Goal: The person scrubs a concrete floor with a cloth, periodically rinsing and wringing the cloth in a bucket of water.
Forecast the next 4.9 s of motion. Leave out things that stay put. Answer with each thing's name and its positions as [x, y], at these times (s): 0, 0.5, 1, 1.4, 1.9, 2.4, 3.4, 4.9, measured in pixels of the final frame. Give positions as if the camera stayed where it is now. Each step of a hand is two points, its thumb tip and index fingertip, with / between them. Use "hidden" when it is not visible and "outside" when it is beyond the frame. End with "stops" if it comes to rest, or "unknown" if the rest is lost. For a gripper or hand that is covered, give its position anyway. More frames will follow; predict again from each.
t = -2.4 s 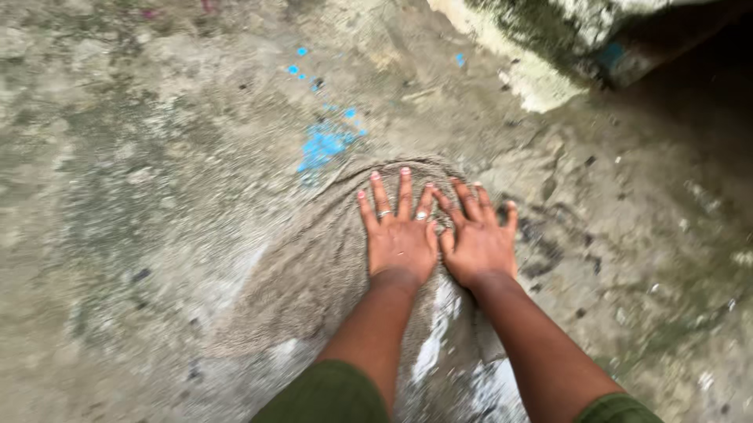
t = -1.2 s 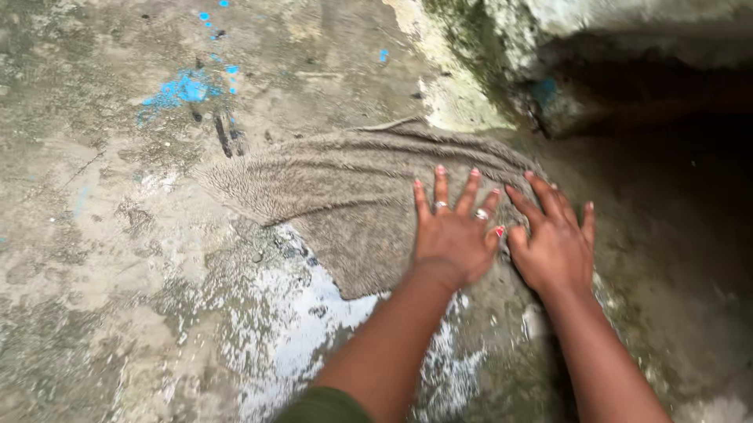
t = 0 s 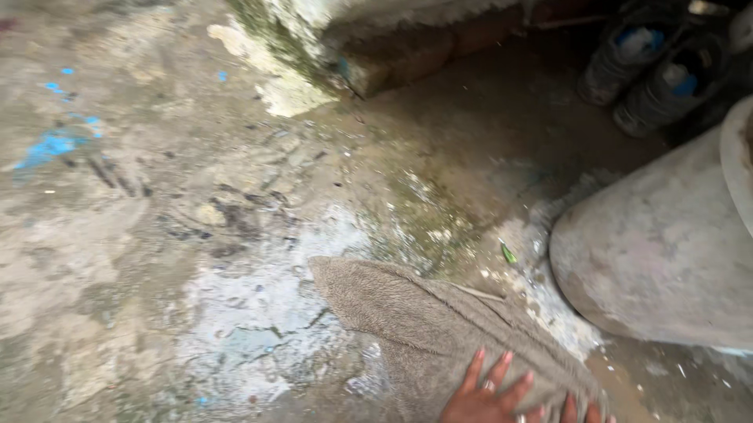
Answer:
beige cleaning cloth: [447, 341] [458, 276] [496, 240] [545, 313] [507, 299] [365, 254] outside outside
left hand: outside/[539, 404] [541, 306]/[546, 261] [554, 279]/[568, 251] [564, 407]/[584, 381] [470, 316]/[491, 293] [298, 281]/[316, 255] outside outside
right hand: [537, 381]/[548, 339] [561, 283]/[569, 249] [593, 270]/[593, 235] [614, 385]/[619, 353] [474, 359]/[484, 343] [325, 331]/[335, 299] outside [45, 362]/[72, 295]

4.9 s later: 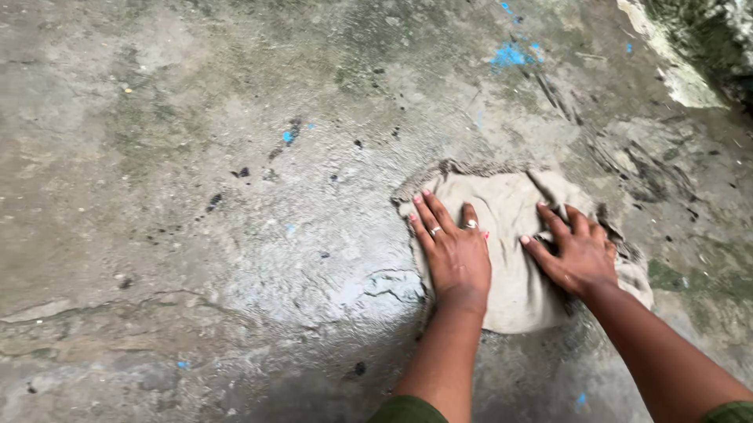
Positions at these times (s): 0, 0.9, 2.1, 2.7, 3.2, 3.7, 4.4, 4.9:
beige cleaning cloth: [508, 241] [326, 240] [537, 183] [437, 210] [359, 169] [355, 115] [381, 180] [365, 107]
left hand: [486, 234]/[464, 202] [254, 252]/[253, 227] [533, 203]/[519, 166] [404, 232]/[388, 203] [344, 191]/[316, 174] [346, 111]/[319, 85] [372, 209]/[339, 179] [348, 95]/[322, 67]
right hand: [523, 247]/[542, 207] [338, 273]/[331, 233] [561, 204]/[567, 179] [426, 247]/[430, 204] [365, 184]/[350, 157] [364, 112]/[351, 91] [407, 220]/[404, 178] [372, 95]/[370, 73]

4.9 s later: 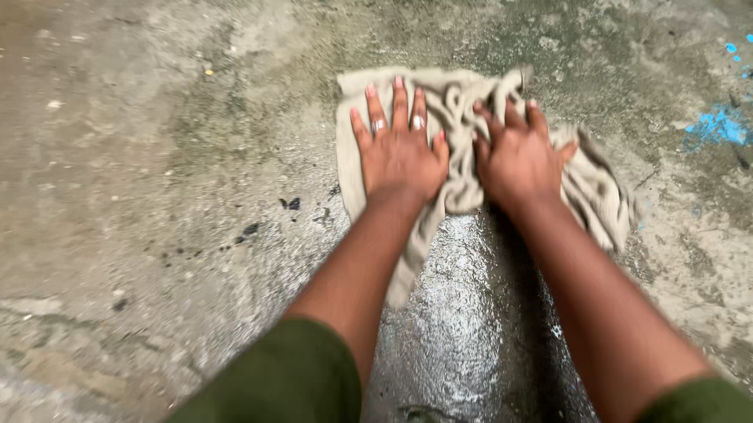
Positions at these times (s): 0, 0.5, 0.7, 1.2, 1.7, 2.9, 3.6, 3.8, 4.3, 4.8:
beige cleaning cloth: [461, 153] [463, 155] [476, 229] [566, 248] [585, 178] [286, 298] [399, 223] [309, 98] [230, 255] [216, 187]
left hand: [441, 133]/[416, 88] [447, 179]/[435, 131] [483, 288]/[467, 226] [571, 277]/[545, 224] [580, 183]/[573, 140] [248, 320]/[214, 272] [258, 104]/[235, 123] [156, 90]/outside [136, 318]/[132, 279] [202, 213]/[157, 174]
right hand: [475, 139]/[481, 107] [486, 174]/[489, 133] [520, 277]/[523, 227] [588, 264]/[596, 220] [607, 164]/[617, 136] [283, 353]/[291, 281] [438, 40]/[450, 76] outside [280, 252]/[280, 214] [225, 204]/[233, 159]

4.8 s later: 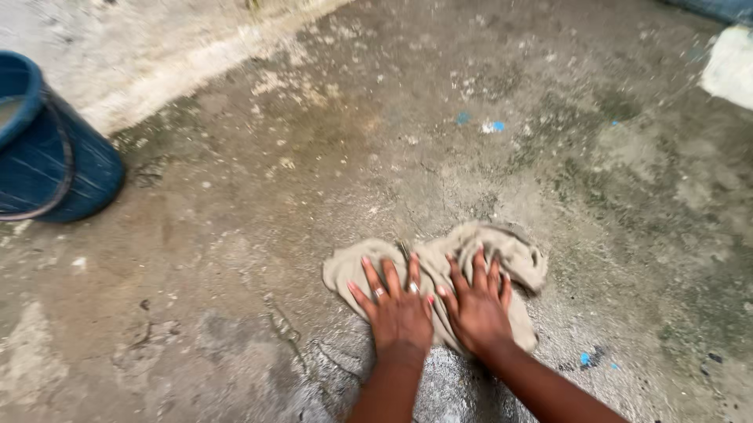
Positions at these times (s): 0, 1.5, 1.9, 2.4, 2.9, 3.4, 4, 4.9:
beige cleaning cloth: [441, 276] [401, 215] [405, 210] [356, 169] [280, 110] [250, 124] [133, 112] [331, 159]
left hand: [429, 293]/[411, 250] [383, 224]/[376, 195] [372, 227]/[373, 225] [327, 164]/[329, 164] [247, 104]/[249, 104] [201, 138]/[203, 140] [107, 109]/[92, 110] [318, 175]/[317, 165]
right hand: [439, 290]/[453, 257] [406, 239]/[417, 215] [389, 239]/[409, 227] [340, 184]/[362, 172] [263, 111]/[282, 98] [229, 143]/[246, 121] [118, 119]/[121, 101] [349, 198]/[369, 175]

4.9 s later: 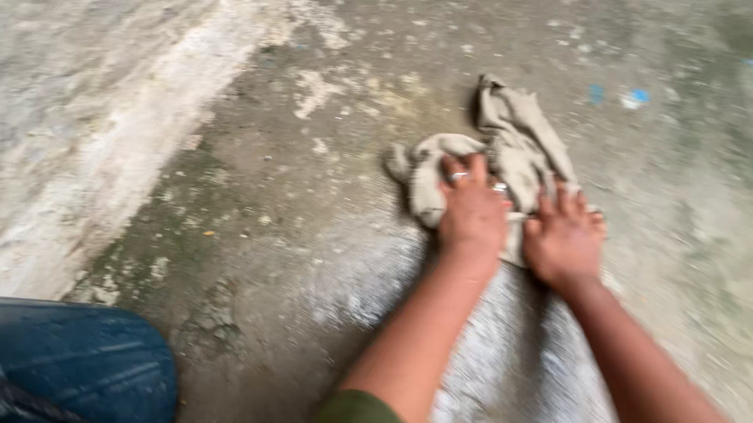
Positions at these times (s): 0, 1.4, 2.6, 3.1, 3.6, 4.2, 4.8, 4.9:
beige cleaning cloth: [494, 170] [727, 352] [613, 323] [573, 272] [684, 345] [670, 311] [687, 300] [689, 308]
left hand: [498, 200]/[479, 182] [727, 399]/[715, 356] [577, 339]/[538, 289] [574, 272]/[531, 241] [707, 387]/[691, 330] [687, 301]/[677, 259] [702, 308]/[689, 267] [702, 318]/[689, 275]
right hand: [531, 219]/[543, 185] [727, 416]/[747, 387] [611, 353]/[630, 309] [605, 276]/[609, 236] [698, 399]/[714, 370] [685, 317]/[705, 293] [706, 315]/[729, 294] [708, 330]/[732, 308]

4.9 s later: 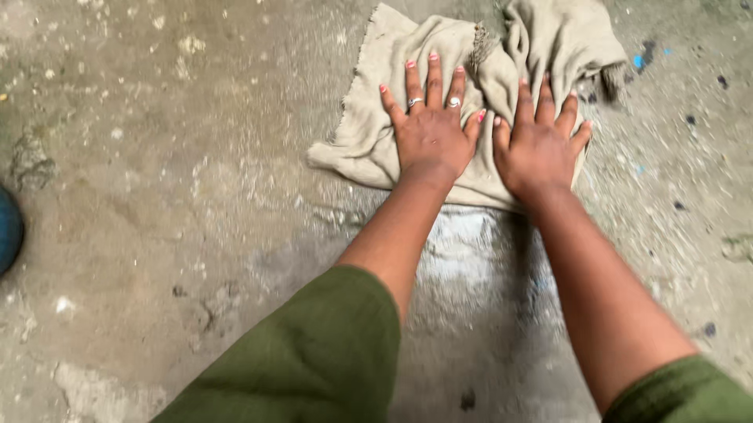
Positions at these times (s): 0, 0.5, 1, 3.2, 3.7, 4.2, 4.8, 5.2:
beige cleaning cloth: [473, 108] [482, 131] [512, 99] [458, 154] [465, 149] [472, 143] [466, 147] [514, 114]
left hand: [479, 114]/[459, 67] [490, 131]/[475, 82] [537, 57]/[519, 39] unknown
right hand: [499, 124]/[528, 82] [508, 143]/[542, 101] [559, 62]/[589, 34] [490, 128]/[509, 104] unknown

